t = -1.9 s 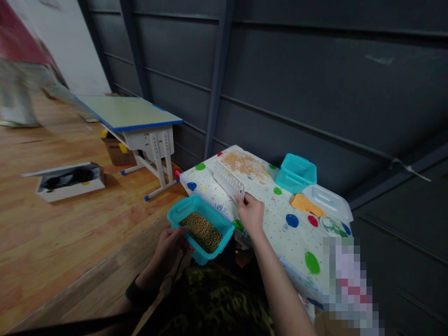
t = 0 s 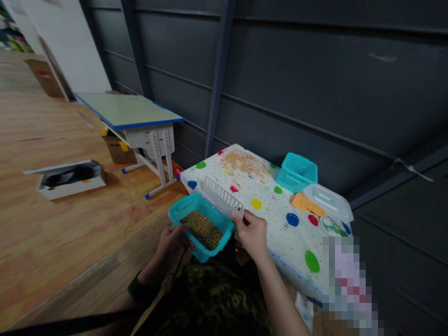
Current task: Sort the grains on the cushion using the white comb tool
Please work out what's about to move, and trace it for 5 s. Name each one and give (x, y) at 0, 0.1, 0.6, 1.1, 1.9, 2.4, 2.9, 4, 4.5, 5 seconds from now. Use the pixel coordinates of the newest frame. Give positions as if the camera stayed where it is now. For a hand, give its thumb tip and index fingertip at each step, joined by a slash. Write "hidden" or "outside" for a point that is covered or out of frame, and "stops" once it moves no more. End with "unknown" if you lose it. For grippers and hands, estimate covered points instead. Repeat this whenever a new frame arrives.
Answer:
white slotted comb tool: (222, 198) (221, 201) (257, 187) (255, 180) (252, 171) (248, 171) (257, 171) (253, 172) stops
right hand: (234, 213)/(234, 224) (233, 216)/(232, 227) (266, 201)/(263, 203) unknown

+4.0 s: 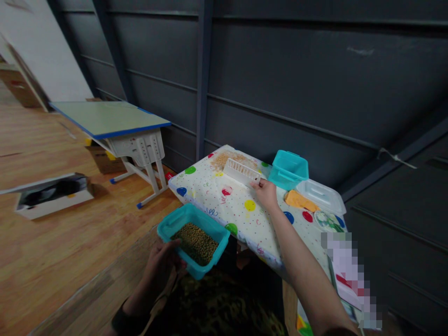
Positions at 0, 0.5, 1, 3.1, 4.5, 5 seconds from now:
white slotted comb tool: (244, 173) (242, 174) (241, 174) (223, 177) (223, 172) (219, 177)

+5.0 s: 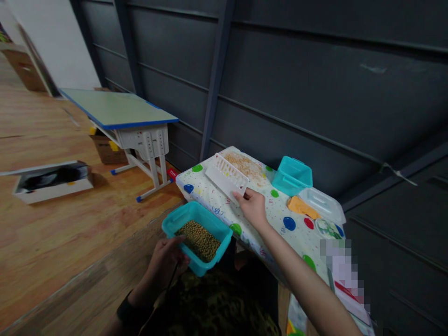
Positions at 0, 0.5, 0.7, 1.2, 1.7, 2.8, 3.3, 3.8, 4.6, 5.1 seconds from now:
white slotted comb tool: (227, 177) (223, 185) (224, 183) (236, 176) (245, 177) (228, 170) (236, 174) (245, 183) (223, 170) (233, 193)
right hand: (234, 192)/(233, 197) (230, 198)/(230, 198) (232, 196)/(232, 196) (241, 189)/(242, 188) (252, 190)/(252, 196) (237, 181)/(241, 189) (244, 188)/(246, 194) (250, 201)/(251, 209) (227, 187)/(226, 192) (244, 205)/(249, 205)

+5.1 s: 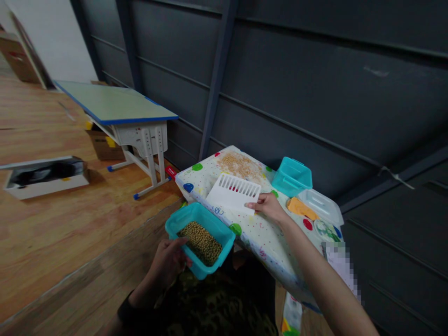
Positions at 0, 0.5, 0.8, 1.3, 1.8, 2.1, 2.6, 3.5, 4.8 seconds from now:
white slotted comb tool: (234, 193) (226, 176) (222, 167) (229, 168) (248, 169) (239, 175) (219, 173) hidden (219, 171)

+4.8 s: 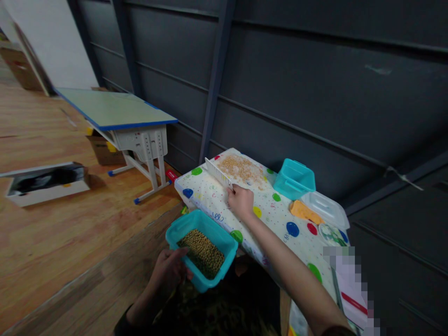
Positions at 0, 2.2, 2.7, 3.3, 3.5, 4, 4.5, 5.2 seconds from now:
white slotted comb tool: (218, 175) hidden (275, 175) (266, 177) (258, 178) (255, 177) (248, 176) (239, 173)
teal container of beans: (202, 249) (194, 257) (192, 262) (197, 264) (197, 264) (196, 261) stops
left hand: (188, 247)/(180, 270) (181, 260)/(174, 280) (181, 266)/(172, 289) (185, 266)/(177, 290) (186, 265)/(176, 290) (184, 262)/(174, 288) (184, 264)/(178, 285) (186, 265)/(177, 284)

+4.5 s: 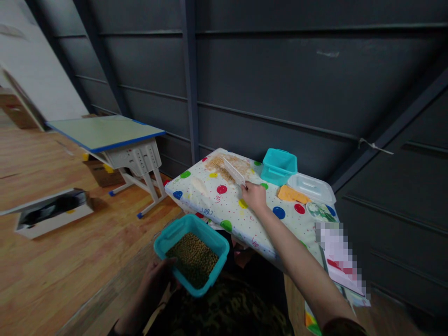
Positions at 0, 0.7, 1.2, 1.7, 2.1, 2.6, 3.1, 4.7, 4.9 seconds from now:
white slotted comb tool: (233, 171) (224, 169) (237, 172) (231, 172) (228, 174) (227, 176) (227, 177) hidden (229, 180)
teal container of beans: (192, 254) (192, 252) (195, 253) (201, 257) (201, 251) (204, 251) (206, 253) stops
left hand: (179, 257)/(175, 277) (182, 258)/(174, 276) (182, 255)/(177, 278) (190, 256)/(186, 280) (193, 252)/(186, 273) (194, 253)/(185, 271) (193, 255)/(188, 274) (194, 256)/(191, 275) (193, 255)/(190, 277)
right hand: (243, 186)/(243, 190) (229, 181)/(228, 181) (241, 181)/(241, 179) (244, 179)/(241, 180) (241, 179)/(238, 180) (239, 181)/(238, 184) (240, 182)/(240, 187) unknown

